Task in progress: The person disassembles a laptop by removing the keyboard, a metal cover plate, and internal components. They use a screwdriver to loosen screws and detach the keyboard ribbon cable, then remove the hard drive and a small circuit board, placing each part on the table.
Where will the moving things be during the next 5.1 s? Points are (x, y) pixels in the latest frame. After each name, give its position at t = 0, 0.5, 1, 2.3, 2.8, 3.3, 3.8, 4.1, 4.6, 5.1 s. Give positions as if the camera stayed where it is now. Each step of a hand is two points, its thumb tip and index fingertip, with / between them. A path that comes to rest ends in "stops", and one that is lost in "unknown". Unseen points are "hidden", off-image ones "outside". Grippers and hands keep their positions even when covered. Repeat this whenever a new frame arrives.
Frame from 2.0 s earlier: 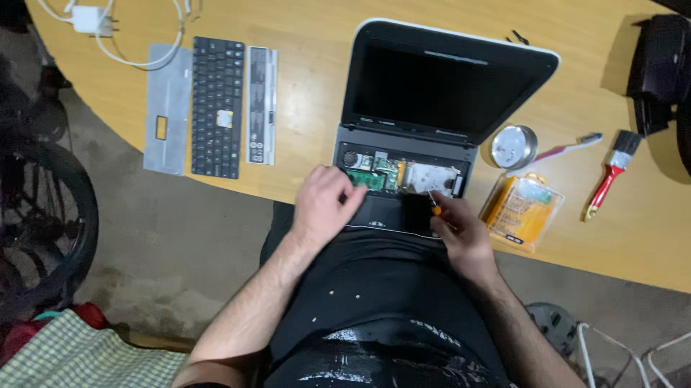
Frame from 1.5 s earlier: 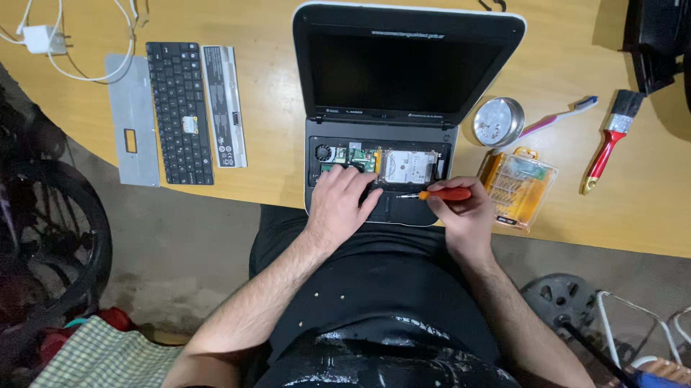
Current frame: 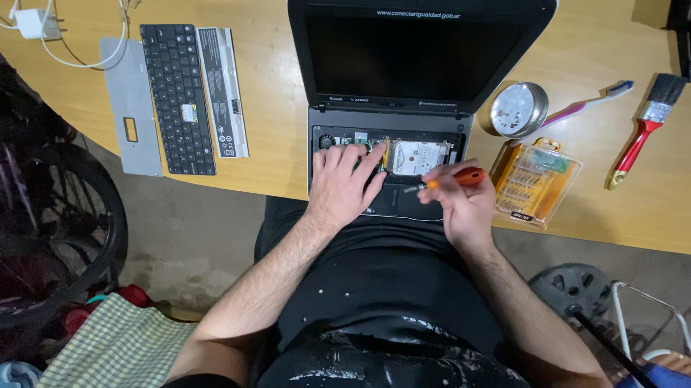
orange-handled screwdriver: (446, 181) (425, 165) (424, 164) (419, 163) (407, 167) stops
right hand: (440, 173)/(444, 172) (404, 158)/(420, 158) (404, 156)/(418, 157) (402, 158)/(413, 158) (400, 166)/(400, 160) stops

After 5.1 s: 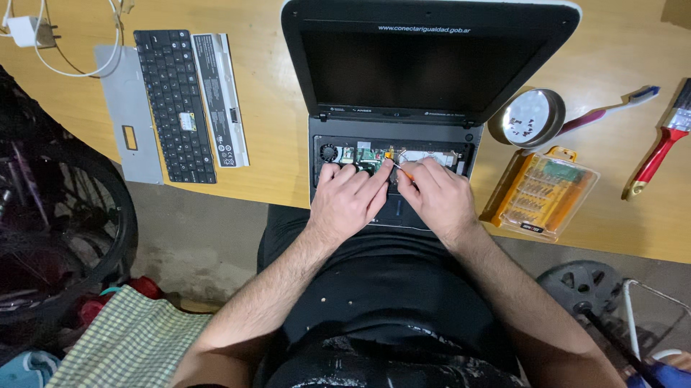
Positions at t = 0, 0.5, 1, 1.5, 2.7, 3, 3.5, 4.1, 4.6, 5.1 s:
orange-handled screwdriver: (408, 175) (407, 175) (405, 172) (408, 176) (412, 163) (414, 161) (413, 160) (424, 160) (413, 168) (410, 165)
left hand: (387, 185)/(393, 165) (388, 185)/(393, 166) (388, 186)/(392, 167) (388, 185)/(394, 164) (391, 186)/(393, 158) (391, 185)/(394, 158) (390, 185)/(393, 157) (389, 185)/(386, 167) (384, 183)/(381, 173) (382, 183)/(382, 171)
right hand: (403, 171)/(404, 171) (402, 170)/(404, 171) (402, 171)/(404, 171) (401, 171)/(404, 171) (407, 159)/(407, 161) (407, 156)/(409, 158) (407, 157)/(409, 157) (414, 161)/(416, 154) (402, 164)/(408, 155) (402, 161)/(402, 156)

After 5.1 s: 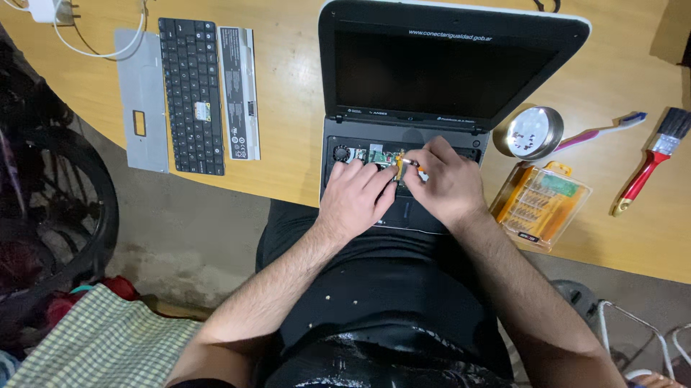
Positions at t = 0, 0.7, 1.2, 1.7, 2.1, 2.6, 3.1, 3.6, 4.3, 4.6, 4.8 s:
orange-handled screwdriver: (419, 169) (414, 165) (412, 163) (413, 164) (415, 169) (529, 167) (487, 200) (468, 185) (478, 186) (481, 189) (483, 190)
left hand: (394, 183)/(394, 172) (394, 182)/(393, 173) (394, 183)/(394, 171) (394, 183)/(393, 172) (394, 182)/(395, 171) (396, 183)/(397, 174) (410, 186)/(405, 174) (395, 187)/(390, 186) (383, 190)/(378, 192) stops
right hand: (410, 164)/(412, 160) (404, 163)/(407, 157) (401, 162)/(406, 154) (404, 165)/(408, 155) (405, 169)/(410, 160) (519, 176)/(509, 160) (453, 191)/(473, 195) (453, 178)/(466, 178) (468, 172)/(466, 185) stops

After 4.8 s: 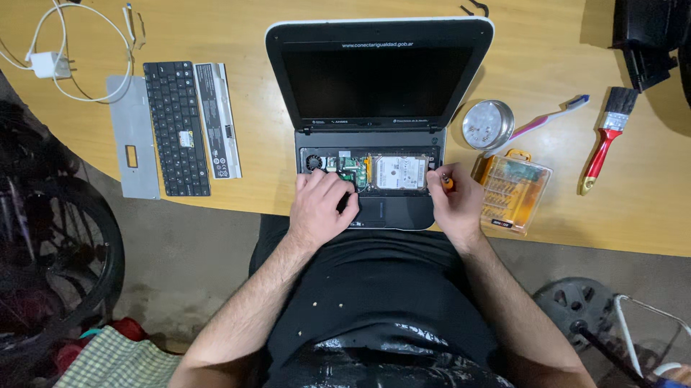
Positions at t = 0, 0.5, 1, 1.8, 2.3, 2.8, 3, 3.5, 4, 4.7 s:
orange-handled screwdriver: (447, 183) (440, 179) (452, 177) (461, 201) (459, 204) (458, 199) (444, 196) (431, 207) (447, 195) (467, 202)
laptop hard drive in caddy with orange ribbon connector: (399, 172) (399, 175) (412, 174) (409, 200) (410, 225) (405, 227) (395, 225) (378, 226) (384, 221) (403, 234)
left hand: (354, 193)/(350, 194) (354, 193)/(350, 195) (353, 192)/(349, 195) (381, 213)/(372, 205) (379, 248)/(388, 250) (363, 231)/(372, 208) (384, 234)/(389, 217) (368, 220)/(381, 208) (344, 201)/(396, 209) (389, 285)/(372, 198)
right hand: (434, 172)/(435, 182) (420, 179)/(437, 177) (430, 169)/(445, 151) (429, 203)/(440, 194) (459, 192)/(450, 191) (435, 200)/(428, 188) (422, 203)/(419, 181) (411, 209)/(409, 205) (395, 206)/(432, 218) (423, 208)/(452, 221)

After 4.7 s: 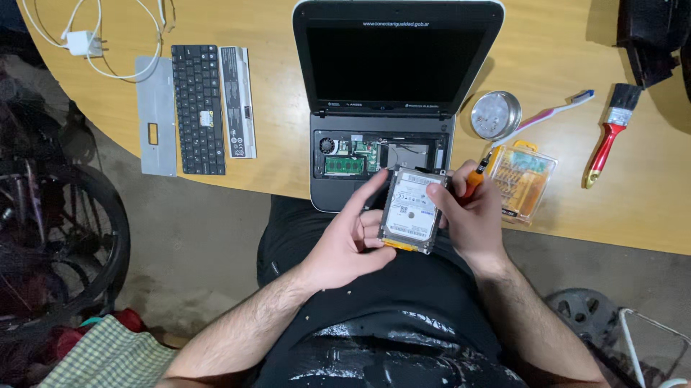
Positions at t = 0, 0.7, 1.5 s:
orange-handled screwdriver: (474, 180) (477, 186) (473, 209)
laptop hard drive in caddy with orange ribbon connector: (411, 210) (414, 213) (406, 195)
left hand: (397, 257)/(383, 173) (397, 251)/(401, 253) (378, 205)/(364, 184)
right hand: (432, 185)/(459, 199) (433, 189)/(460, 204) (419, 216)/(459, 223)

